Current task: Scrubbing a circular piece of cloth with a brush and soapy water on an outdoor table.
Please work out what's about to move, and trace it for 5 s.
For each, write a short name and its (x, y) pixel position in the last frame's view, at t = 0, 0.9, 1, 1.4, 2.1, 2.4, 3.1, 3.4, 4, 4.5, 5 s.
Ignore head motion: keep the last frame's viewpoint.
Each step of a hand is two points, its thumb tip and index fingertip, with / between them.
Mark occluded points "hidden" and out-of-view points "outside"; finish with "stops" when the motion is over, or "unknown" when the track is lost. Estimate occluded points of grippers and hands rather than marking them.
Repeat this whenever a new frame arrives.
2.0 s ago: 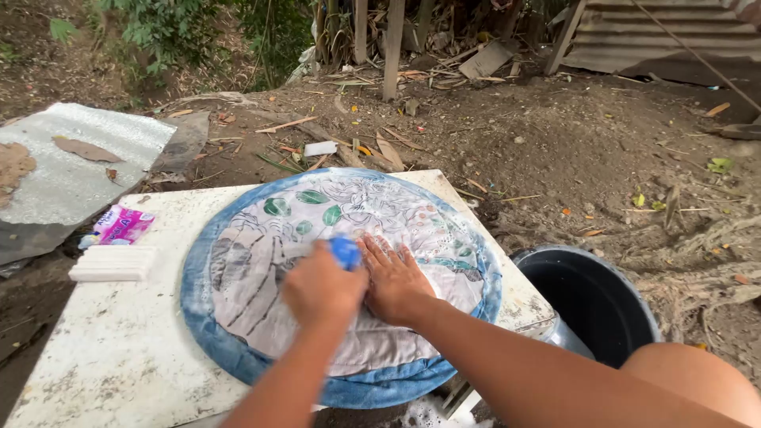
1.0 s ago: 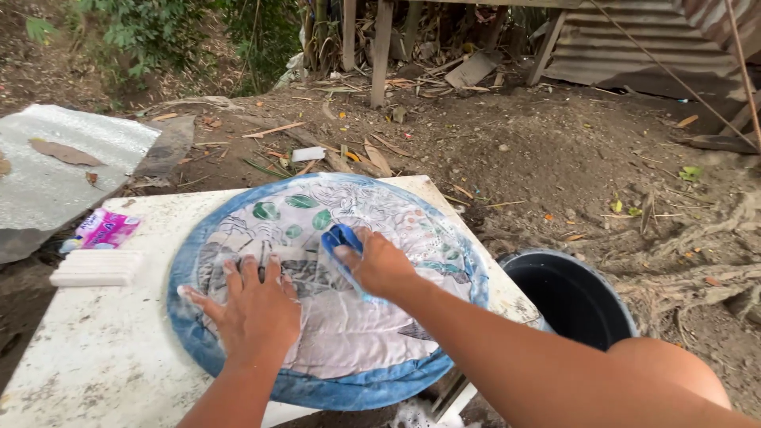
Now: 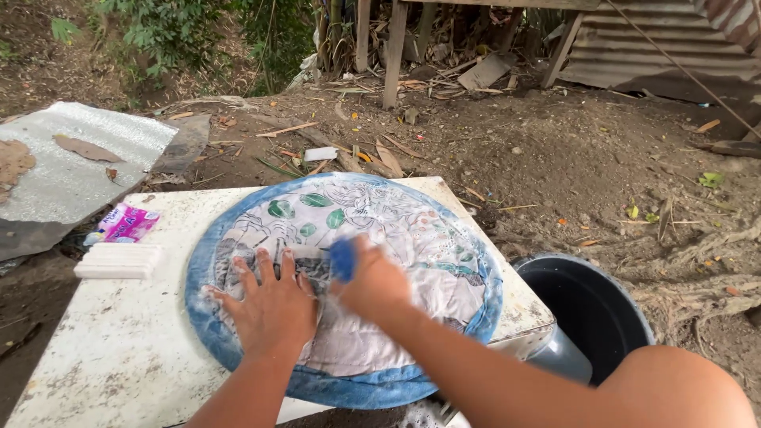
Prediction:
blue scrub brush: (344, 260) (374, 246) (324, 272) (414, 231) (413, 233) (409, 232) (408, 232) (375, 244) (325, 269) (320, 271) (335, 269)
right hand: (344, 282)/(372, 244) (364, 262)/(385, 237) (339, 294)/(358, 249) (402, 258)/(432, 211) (400, 261)/(429, 214) (398, 260)/(426, 214) (398, 260)/(424, 215) (365, 269)/(387, 233) (329, 301)/(338, 250) (324, 302)/(334, 251) (345, 297)/(353, 249)

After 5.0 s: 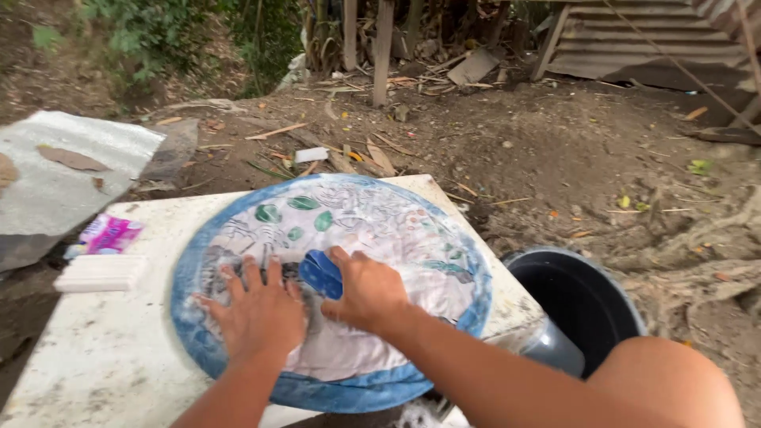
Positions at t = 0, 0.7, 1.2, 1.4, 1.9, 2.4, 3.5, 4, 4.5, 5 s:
blue scrub brush: (321, 273) (392, 240) (397, 233) (370, 233) (359, 226) (341, 218) (282, 229) (246, 232) (220, 188) (262, 171)
round leaf-print cloth with blue border: (331, 290) (331, 290) (331, 290) (331, 290) (331, 290) (331, 290) (331, 290) (331, 294) (303, 288) (299, 284)
left hand: (290, 285)/(270, 257) (366, 293)/(339, 276) (349, 293)/(345, 281) (333, 273)/(327, 272) (271, 267)/(244, 243) (256, 261)/(231, 246) (218, 271)/(193, 251) (196, 278)/(168, 266) (192, 289)/(179, 253) (202, 288)/(165, 247)
right hand: (331, 301)/(339, 253) (374, 260)/(412, 221) (381, 257)/(414, 216) (354, 253)/(383, 226) (352, 247)/(370, 214) (328, 236)/(353, 209) (277, 247)/(297, 211) (241, 259)/(255, 218) (208, 213)/(230, 184) (244, 197)/(262, 178)

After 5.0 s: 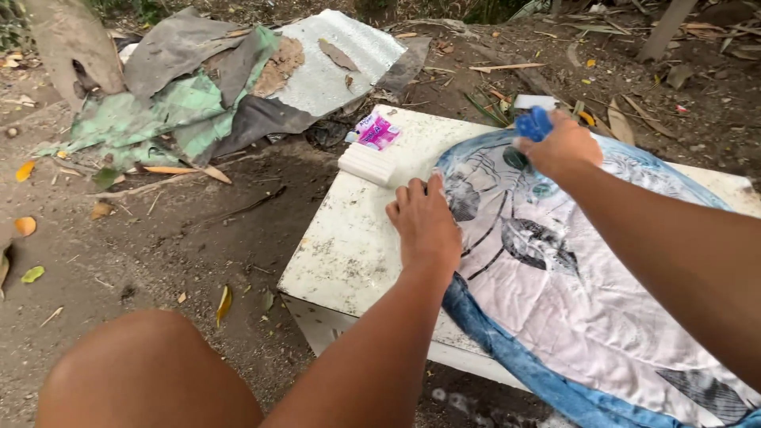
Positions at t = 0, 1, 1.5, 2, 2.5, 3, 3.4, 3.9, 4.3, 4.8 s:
blue scrub brush: (535, 126) (624, 231) (675, 242) (745, 247) (744, 239) (711, 243) (719, 219) (682, 221) (648, 248) (674, 213)
round leaf-print cloth with blue border: (594, 276) (627, 313) (554, 275) stops
left hand: (453, 228)/(436, 177) (469, 258)/(416, 233) (415, 198)/(417, 160) (570, 264)/(545, 218) (576, 270)/(548, 219) (576, 268)/(545, 219) (574, 267)/(546, 218) (576, 266)/(547, 220) (587, 266)/(560, 222) (666, 231)/(644, 208)
right hand: (507, 149)/(527, 134) (591, 249)/(630, 228) (636, 260)/(695, 231) (706, 258)/outside (691, 245)/(753, 241) (674, 255)/(746, 245) (672, 229)/(716, 218) (649, 236)/(702, 223) (691, 254)/(666, 236) (708, 278)/(708, 253)

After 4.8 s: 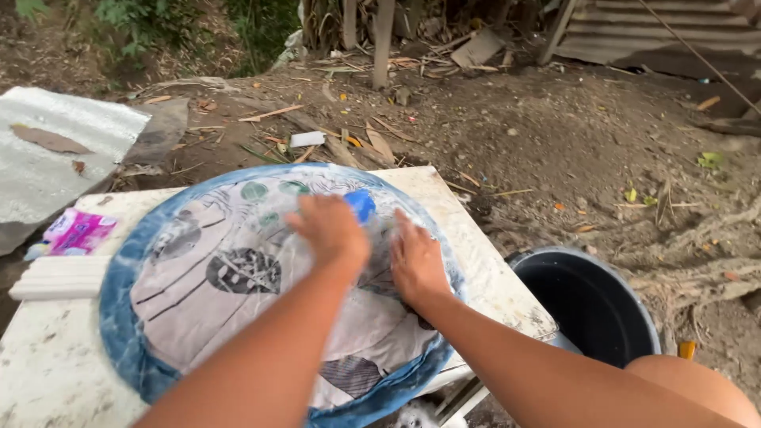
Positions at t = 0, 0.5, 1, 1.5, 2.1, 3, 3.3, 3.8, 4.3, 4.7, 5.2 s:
blue scrub brush: (357, 208) (336, 215) (332, 218) (342, 231) (356, 246) (344, 240) (395, 229) (405, 225) (402, 226) (406, 248) (374, 239)
round leaf-print cloth with blue border: (283, 295) (283, 295) (283, 295) (283, 295) (283, 295) (283, 295) (283, 295) (283, 295) (283, 295) (261, 314) (254, 324)
left hand: (357, 225)/(338, 212) (346, 237)/(316, 217) (345, 239)/(311, 220) (360, 251)/(326, 234) (333, 220)/(313, 218) (301, 280)/(276, 250) (304, 281)/(278, 250) (300, 280)/(276, 248) (299, 279)/(275, 247) (279, 289)/(268, 250) (287, 280)/(254, 250)
right hand: (389, 251)/(388, 230) (383, 253)/(396, 224) (390, 248)/(392, 225) (386, 251)/(390, 226) (390, 238)/(392, 223) (340, 272)/(362, 227) (392, 259)/(411, 220) (393, 256)/(413, 220) (396, 255)/(417, 215) (398, 283)/(425, 242) (364, 265)/(392, 226)

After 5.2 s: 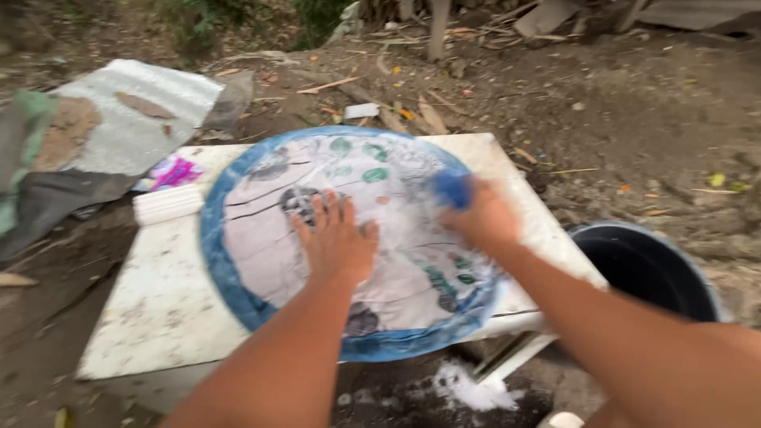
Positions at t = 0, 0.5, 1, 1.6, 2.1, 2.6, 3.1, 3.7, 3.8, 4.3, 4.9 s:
blue scrub brush: (451, 191) (452, 172) (454, 146) (407, 153) (404, 169) (400, 195) (393, 218) (369, 240) (406, 220) (410, 218) (449, 204)
left hand: (372, 222)/(343, 196) (377, 223)/(347, 195) (376, 223)/(346, 194) (378, 225)/(348, 196) (378, 225)/(348, 196) (366, 221)/(346, 196) (357, 233)/(338, 203) (318, 244)/(306, 215) (311, 245)/(301, 216) (367, 246)/(320, 219) (572, 225)/(567, 198)
right hand: (440, 214)/(467, 181) (442, 197)/(464, 173) (432, 167)/(457, 156) (397, 172)/(425, 154) (396, 190)/(422, 174) (406, 215)/(429, 193) (400, 236)/(425, 213) (375, 267)/(384, 235) (402, 246)/(420, 213) (431, 202)/(436, 206) (589, 242)/(594, 237)

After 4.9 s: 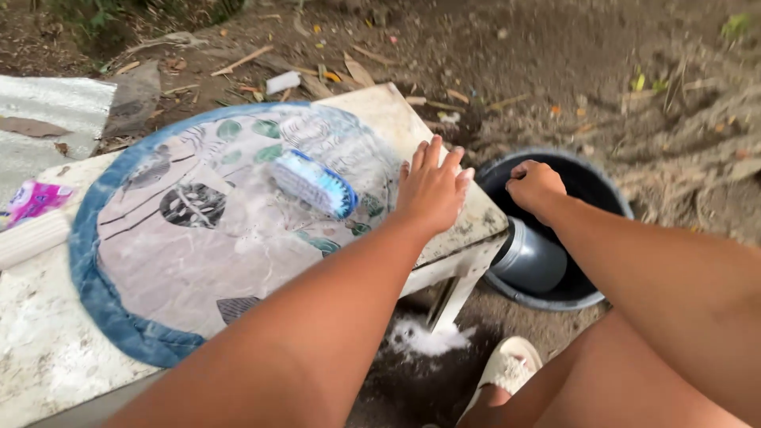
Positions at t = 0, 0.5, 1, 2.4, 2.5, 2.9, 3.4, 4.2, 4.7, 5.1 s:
blue scrub brush: (315, 183) (315, 183) (315, 183) (193, 195) (184, 193) (138, 209) (106, 229) stops
translucent plastic pitcher: (528, 256) (532, 252) (542, 245) (216, 117) (180, 96) (251, 118) (223, 128) (124, 103) outside (20, 137)
left hand: (467, 174)/(459, 147) (504, 180)/(481, 148) (498, 181)/(477, 151) (277, 203)/(269, 184) (267, 209)/(261, 186) (233, 197)/(222, 174) (236, 110)/(216, 136) (131, 126)/(136, 141) (32, 153)/(39, 163) (43, 166)/(42, 181)
right hand: (511, 182)/(517, 175) (522, 239)/(552, 224) (507, 259)/(513, 241) (205, 79)/(185, 92) (167, 77)/(161, 79) (325, 69)/(307, 39) (305, 219)/(326, 169) (282, 185)/(296, 171) (314, 180)/(321, 158) (205, 154)/(209, 174)

